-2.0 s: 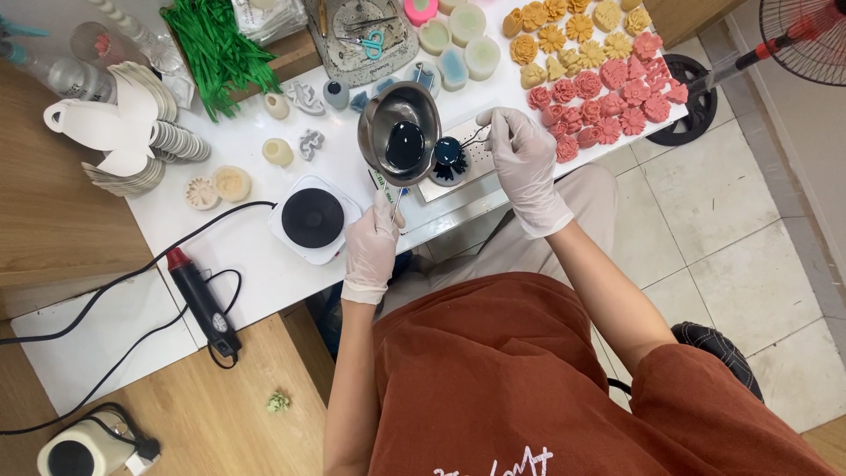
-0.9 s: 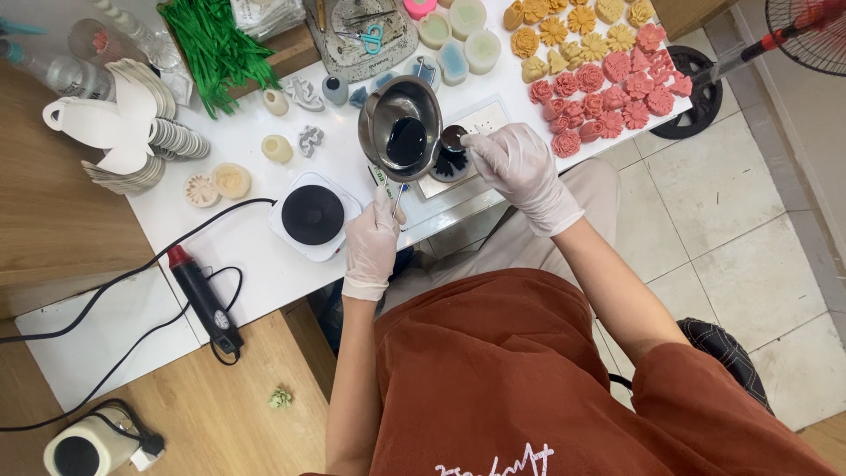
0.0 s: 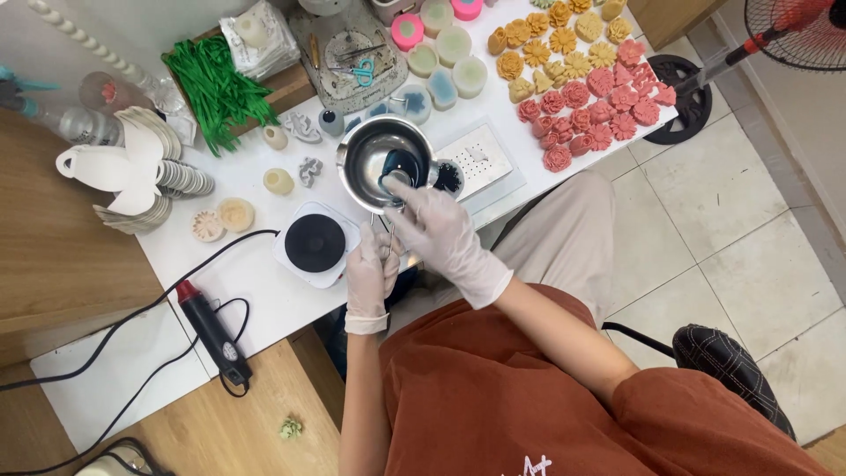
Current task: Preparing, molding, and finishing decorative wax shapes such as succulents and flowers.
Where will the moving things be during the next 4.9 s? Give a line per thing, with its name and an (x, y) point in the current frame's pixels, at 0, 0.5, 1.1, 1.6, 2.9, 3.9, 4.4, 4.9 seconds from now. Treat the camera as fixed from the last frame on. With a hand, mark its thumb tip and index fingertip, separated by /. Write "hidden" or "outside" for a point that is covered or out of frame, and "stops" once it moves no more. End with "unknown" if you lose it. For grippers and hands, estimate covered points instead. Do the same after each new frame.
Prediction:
steel melting pot with wire handle: (385, 163) (323, 196) (307, 239) (305, 240) stops
small metal ladle: (395, 182) (294, 238) stops
perforated rectangular metal plate: (472, 163) (472, 163) (472, 163) (472, 163) (472, 163) (463, 162) (454, 170) (454, 170)
left hand: (365, 224)/(399, 252) (315, 258)/(355, 277) (313, 286)/(350, 291) (310, 289)/(346, 279) (438, 222)/(400, 179) (445, 207)/(417, 154) (409, 262)/(386, 234) (431, 274)/(399, 238)
right hand: (393, 210)/(392, 176) (413, 248)/(408, 212) (396, 284)/(388, 263) (429, 247)/(429, 212) (474, 192)/(482, 137) (484, 146)/(497, 127) (476, 226)/(475, 217) (417, 232)/(421, 229)

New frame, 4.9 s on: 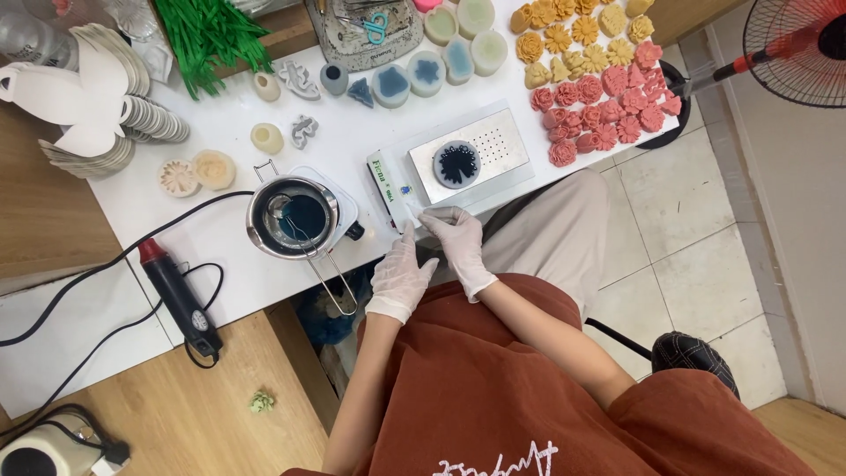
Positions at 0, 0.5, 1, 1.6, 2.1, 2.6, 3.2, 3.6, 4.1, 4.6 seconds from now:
round mold with dark blue wax: (456, 164) (456, 164) (467, 160) (475, 155) (496, 143) (511, 141) (507, 135) stops
perforated rectangular metal plate: (469, 156) (469, 156) (490, 142) (494, 141) (502, 141) (494, 145) (480, 140) stops
translucent heart-shaped silicone mold: (440, 25) (440, 25) (440, 25) (440, 25) (440, 25) (440, 25) (440, 25) (440, 25) (447, 19) (518, 59)
green heart-shaped floral wax piece: (440, 24) (440, 24) (440, 24) (440, 24) (440, 24) (440, 24) (440, 24) (440, 24) (449, 14) (520, 52)
left hand: (435, 262)/(404, 221) (440, 209)/(411, 155) (459, 191)/(444, 139) (472, 182)/(459, 135) (494, 170)/(485, 121) (510, 164)/(502, 119) (476, 68)/(472, 50) (445, 28)/(430, 44) (440, 7)/(432, 24) (513, 12)/(491, 38)
right hand: (424, 217)/(428, 214) (465, 204)/(507, 145) (468, 190)/(487, 140) (479, 185)/(495, 137) (504, 172)/(521, 125) (522, 169)/(542, 122) (590, 188)/(611, 154) (606, 212)/(626, 192) (602, 218)/(622, 200) (551, 65)/(561, 42)

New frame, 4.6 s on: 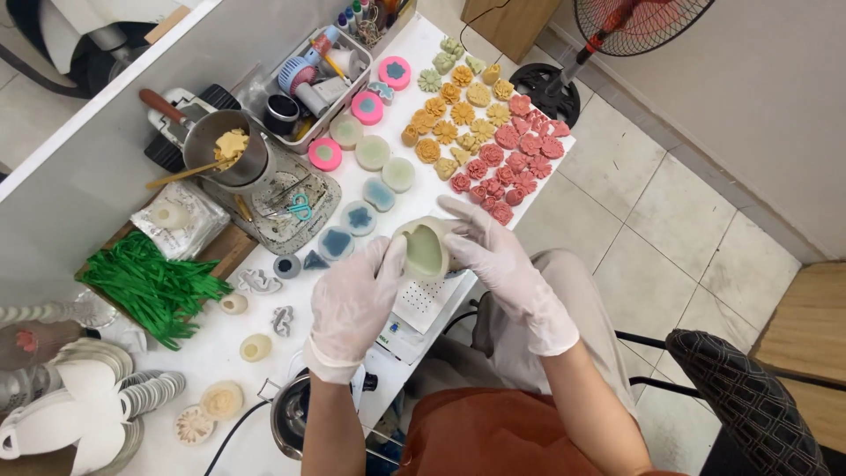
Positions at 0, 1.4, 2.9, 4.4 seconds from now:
translucent heart-shaped silicone mold: (424, 249) (510, 357) (502, 341) (498, 300)
green heart-shaped floral wax piece: (423, 250) (517, 365) (515, 370) (531, 393)
left hand: (399, 241)/(393, 255) (470, 344)/(482, 330) (443, 335)/(464, 294) (419, 333)/(460, 277)
right hand: (455, 242)/(451, 203) (512, 311)/(494, 308) (518, 335)/(508, 305) (534, 397)/(505, 331)

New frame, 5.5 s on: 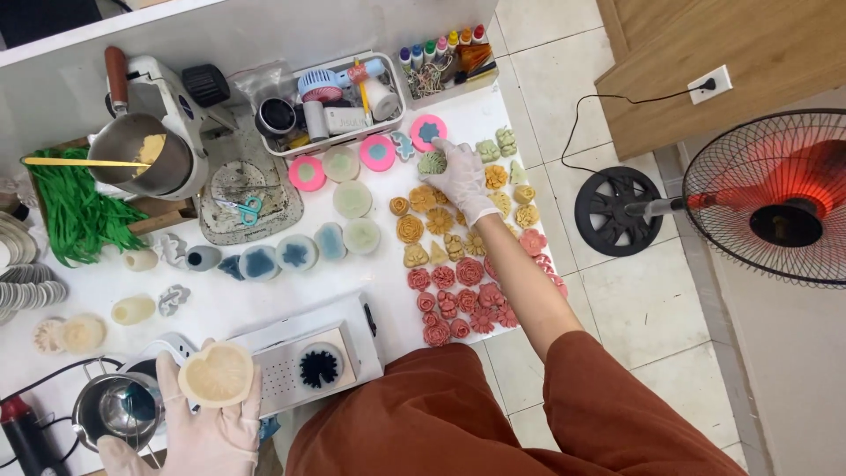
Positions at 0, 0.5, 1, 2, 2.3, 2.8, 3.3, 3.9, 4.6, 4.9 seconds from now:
translucent heart-shaped silicone mold: (217, 374) (229, 359) (226, 372) (246, 307) (246, 301) (210, 314) stops
green heart-shaped floral wax piece: (432, 163) (420, 162) (422, 162) (407, 167) stops
round translucent silicone flower mold: (353, 200) (353, 200) (353, 200) (353, 200) (353, 200) (353, 200) (353, 200) (353, 200) (335, 198) (327, 199)
green wax flower: (353, 198) (353, 198) (353, 198) (353, 198) (353, 198) (353, 198) (353, 198) (353, 198) (334, 199) (327, 199)
left hand: (99, 435)/(164, 352) (119, 416)/(174, 339) (108, 434)/(173, 353) (236, 299)/(231, 301) (234, 297)/(230, 285) (203, 331)/(190, 310) (159, 396)/(150, 372) (169, 405)/(162, 375) (164, 417)/(151, 384) (160, 420)/(153, 386)
right hand: (422, 180)/(434, 138) (419, 188)/(419, 164) (406, 191)/(407, 165) (450, 217)/(457, 191) (439, 212)/(447, 184) (358, 199)/(369, 171) (303, 192)/(311, 153) (322, 234)/(339, 186) (340, 195)/(363, 185) (335, 195)/(363, 185)

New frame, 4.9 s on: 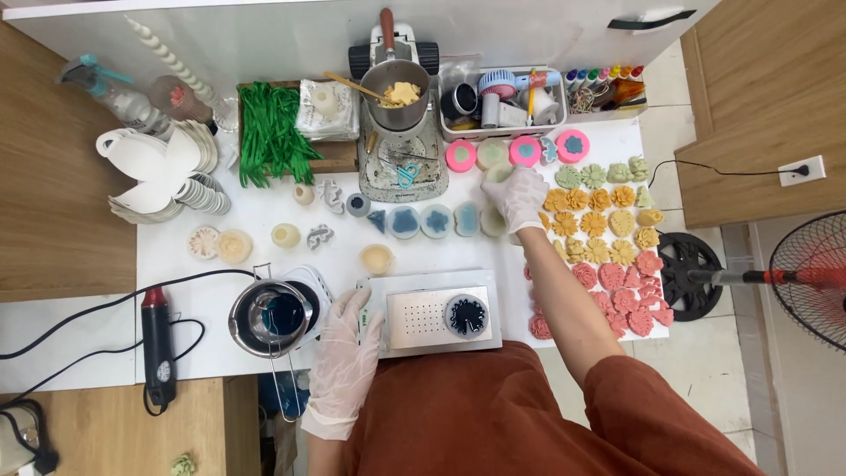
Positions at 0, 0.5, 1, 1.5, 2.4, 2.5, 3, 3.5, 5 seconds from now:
round translucent silicone flower mold: (498, 177) (432, 229) (446, 256) (451, 250) (449, 252) (447, 237) (452, 239) (455, 249) (459, 227)
green wax flower: (498, 177) (430, 232) (447, 261) (451, 258) (450, 254) (447, 240) (452, 247) (454, 255) (426, 258)
left hand: (379, 316)/(365, 289) (436, 231)/(430, 205) (434, 248)/(435, 229) (423, 246)/(435, 235) (417, 229)/(436, 225) (420, 224)/(437, 227) (421, 231)/(434, 227) (424, 236)/(442, 237) (401, 225)/(439, 214)
right hand: (491, 179)/(513, 177) (416, 268)/(442, 195) (463, 240)/(456, 236) (486, 234)/(465, 239) (465, 215)/(464, 231) (471, 211)/(460, 219) (470, 226)/(466, 231) (493, 231)/(474, 250) (465, 228)/(482, 217)

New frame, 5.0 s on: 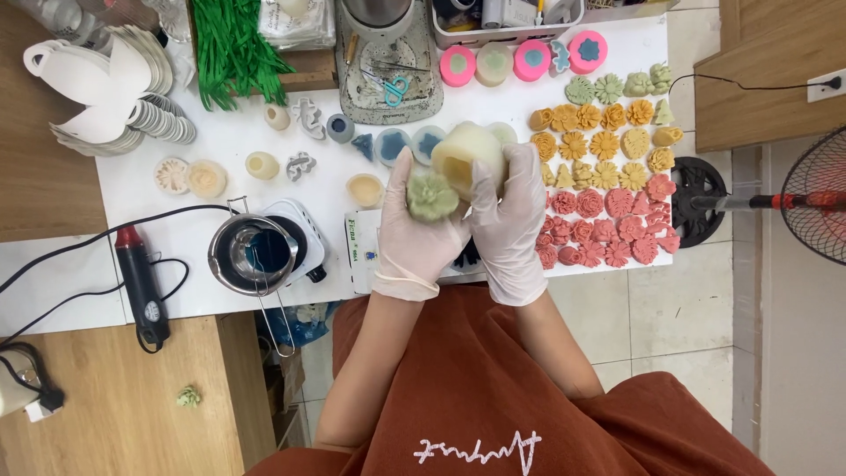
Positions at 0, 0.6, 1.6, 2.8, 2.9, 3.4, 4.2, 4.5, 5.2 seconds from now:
green heart-shaped floral wax piece: (579, 90) (579, 90) (579, 90) (559, 85) (554, 89) (551, 89) (556, 98) stops
round translucent silicone flower mold: (469, 159) (482, 162) (482, 158) (461, 152) (457, 154) (395, 165) (336, 179) (339, 183) (362, 180)
green wax flower: (431, 196) (424, 214) (632, 84) (581, 72) (581, 74) (581, 83) (581, 97) stops
left hand: (402, 158)/(445, 145) (385, 158)/(456, 128) (391, 146)/(461, 133) (375, 149)/(422, 139) (372, 152)/(417, 142) (329, 180)/(351, 152) (323, 167)/(322, 150) (326, 174)/(331, 157) (358, 198)/(349, 178)
right hand: (477, 161)/(496, 147) (511, 149)/(511, 143) (624, 108)/(654, 46) (568, 90)/(570, 60) (570, 85)/(560, 66) (574, 81)/(555, 67) (621, 173)/(633, 149) (654, 198)/(669, 178) (693, 102)/(689, 74)

